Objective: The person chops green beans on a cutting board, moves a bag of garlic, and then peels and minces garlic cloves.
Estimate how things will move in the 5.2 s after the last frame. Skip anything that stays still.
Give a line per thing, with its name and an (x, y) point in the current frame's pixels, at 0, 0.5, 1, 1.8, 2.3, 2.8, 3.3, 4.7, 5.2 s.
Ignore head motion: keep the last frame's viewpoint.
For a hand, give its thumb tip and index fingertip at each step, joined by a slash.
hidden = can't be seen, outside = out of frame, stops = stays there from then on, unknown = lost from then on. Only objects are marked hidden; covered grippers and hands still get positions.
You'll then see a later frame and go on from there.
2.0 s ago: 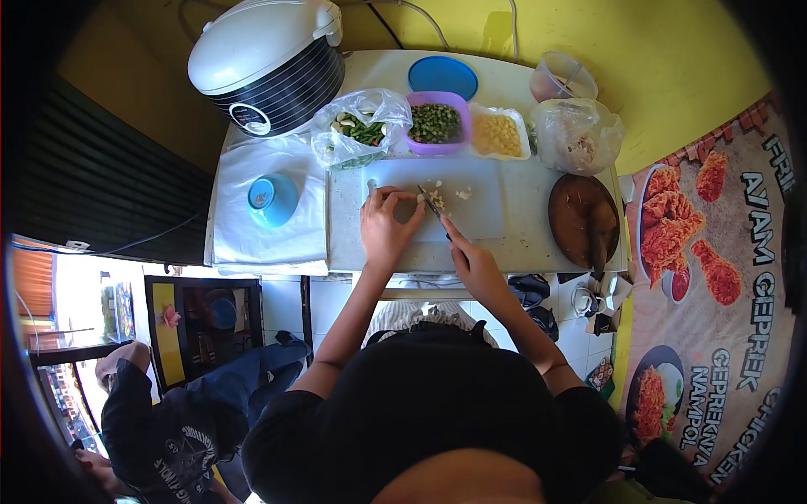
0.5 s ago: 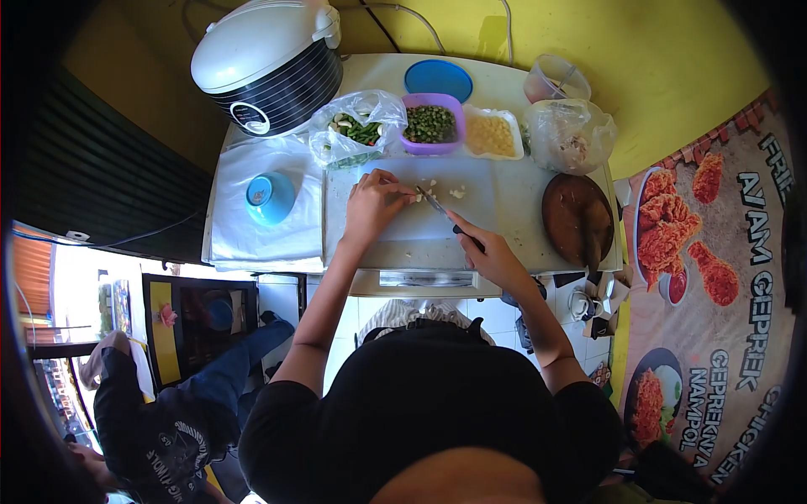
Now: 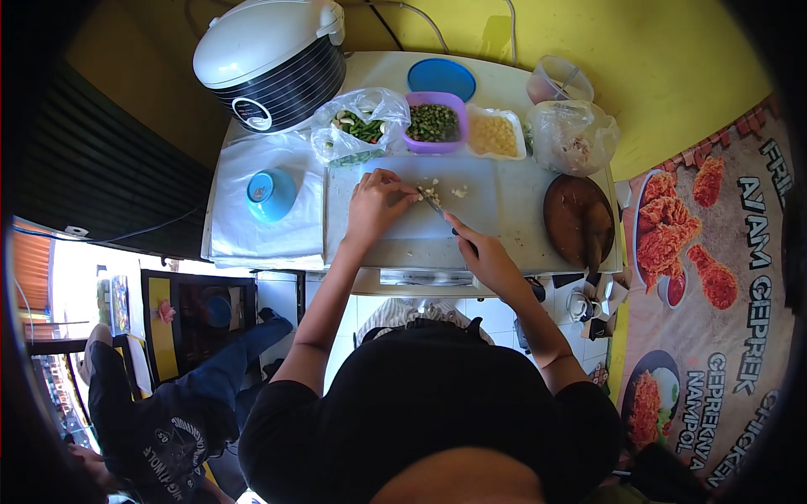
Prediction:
black-handled kitchen knife: (444, 214) (439, 222) (437, 219) (441, 217) (445, 216) (443, 219) (440, 222) (445, 220) (480, 213)
right hand: (457, 241)/(447, 211) (447, 249)/(444, 218) (445, 249)/(444, 216) (449, 244)/(445, 211) (453, 244)/(448, 211) (449, 241)/(444, 209) (444, 249)/(442, 216) (451, 244)/(446, 212) (481, 234)/(478, 205)

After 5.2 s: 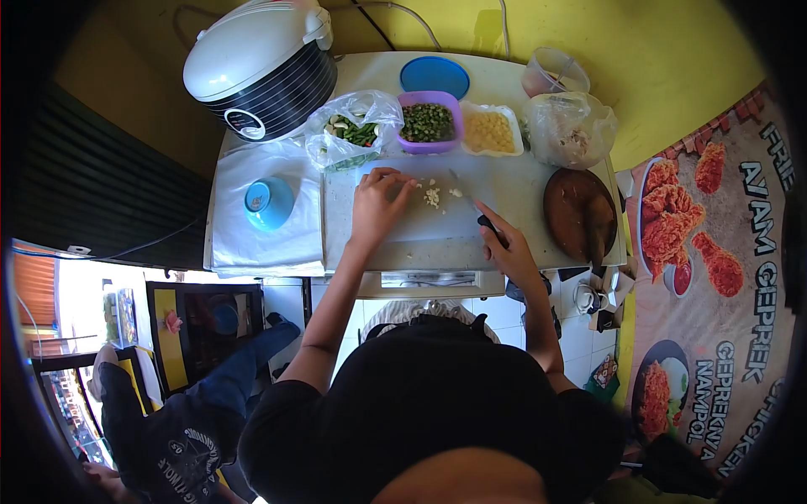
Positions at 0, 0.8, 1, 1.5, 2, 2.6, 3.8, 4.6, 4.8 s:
black-handled kitchen knife: (478, 212) (471, 214) (470, 219) (467, 226) (447, 222) (439, 228) (445, 231) (476, 220) (496, 217)
partly chopped garlic piece: (417, 184) (437, 183) (423, 177) (409, 205) (407, 204) (410, 203) (410, 202) hidden hidden
left hand: (411, 187)/(407, 182) (432, 190)/(431, 184) (423, 186)/(420, 179) (402, 213)/(400, 204) (400, 211)/(398, 205) (406, 207)/(401, 206) (406, 205)/(400, 198) (419, 197)/(412, 193) (422, 194)/(417, 185)
right hand: (480, 233)/(476, 204) (482, 223)/(472, 204) (482, 226)/(471, 209) (482, 234)/(469, 216) (457, 239)/(448, 213) (447, 247)/(439, 216) (453, 248)/(442, 219) (478, 238)/(475, 208) (497, 236)/(496, 209)

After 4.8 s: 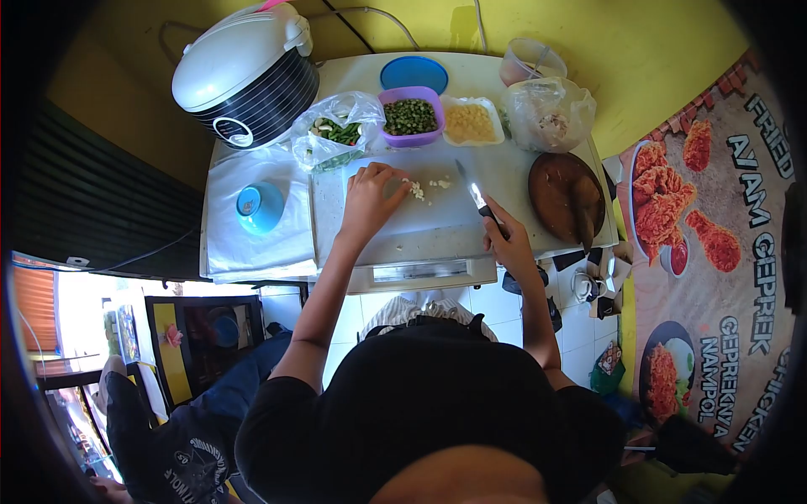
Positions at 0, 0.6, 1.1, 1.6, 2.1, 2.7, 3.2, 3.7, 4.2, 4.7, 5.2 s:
black-handled kitchen knife: (482, 204) (476, 221) (475, 222) (477, 215) (483, 212) (490, 219) (489, 221) (496, 212) (479, 213) (434, 219) (424, 218)
small garlic chunk: (444, 184) (444, 184) (448, 183) (442, 179) (393, 191) stops
left hand: (407, 187)/(402, 179) (424, 189)/(425, 184) (447, 189)/(441, 178) (436, 185)/(430, 179) (390, 195)/(383, 192) (405, 193)/(401, 187) (402, 201)/(399, 185) (404, 198)/(401, 193) (393, 205)/(389, 192) stops
right hand: (484, 222)/(481, 196) (479, 234)/(475, 209) (480, 238)/(475, 213) (480, 229)/(476, 204) (487, 224)/(485, 203) (495, 233)/(491, 213) (495, 234)/(491, 214) (499, 226)/(498, 203) (483, 229)/(478, 204) (442, 240)/(434, 207) (433, 239)/(425, 204)

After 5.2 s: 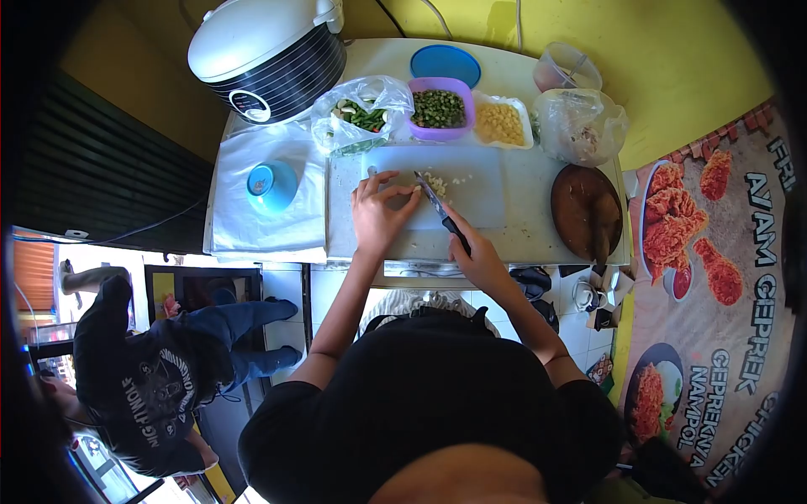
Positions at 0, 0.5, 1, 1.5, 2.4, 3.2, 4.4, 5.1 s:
right hand: (450, 240)/(446, 203) (465, 246)/(456, 218) (453, 239)/(447, 205) (454, 239)/(445, 204) stops

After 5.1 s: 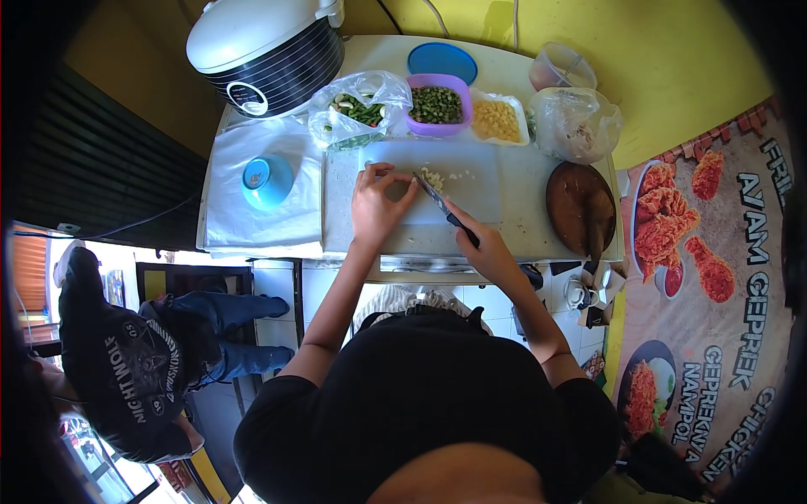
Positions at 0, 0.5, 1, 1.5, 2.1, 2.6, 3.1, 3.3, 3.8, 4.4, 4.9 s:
black-handled kitchen knife: (446, 210) (443, 206) (445, 209) (449, 212) (445, 208) (451, 211) (444, 209) (440, 208) (448, 213) (474, 196) (477, 178)
right hand: (457, 234)/(449, 199) (455, 230)/(446, 197) (454, 232)/(447, 197) (458, 232)/(447, 198) (456, 232)/(445, 198) (461, 231)/(450, 197) (454, 233)/(444, 200) (452, 233)/(444, 199) (456, 232)/(447, 200) (480, 220)/(473, 188) (484, 199)/(478, 169)

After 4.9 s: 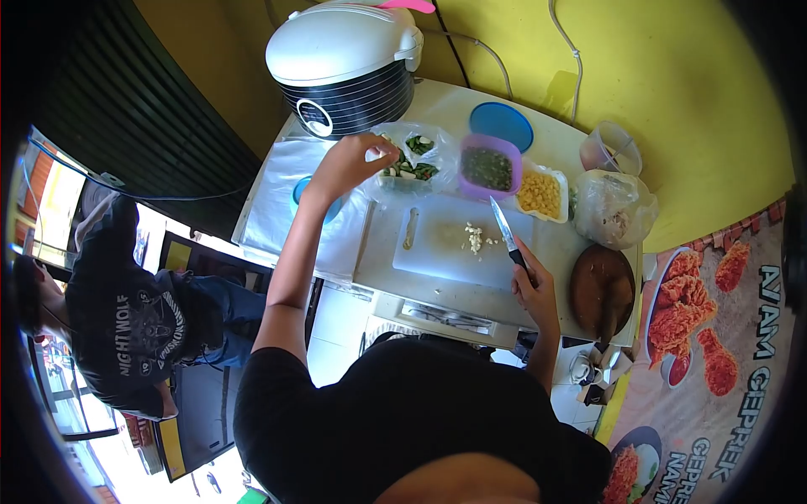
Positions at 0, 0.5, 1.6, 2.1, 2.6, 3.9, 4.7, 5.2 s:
black-handled kitchen knife: (512, 247) (502, 241) (495, 260) (493, 270) (458, 300) (441, 265) (480, 273) (479, 266)
whole peeled garlic clove: hidden hidden (434, 214) (441, 234) (421, 223) (388, 220) (414, 227) (448, 238)
left hand: (391, 159)/(395, 155) (405, 162)/(408, 153) (428, 221)/(436, 203) (437, 244)/(441, 229) (420, 232)/(421, 218) (387, 229)/(386, 215) (409, 234)/(410, 221) (440, 246)/(443, 234)
right hand: (514, 268)/(515, 239) (506, 263)/(505, 234) (497, 280)/(497, 248) (494, 291)/(498, 258) (471, 318)/(467, 288) (453, 279)/(443, 260) (487, 284)/(483, 266) (480, 282)/(481, 258)

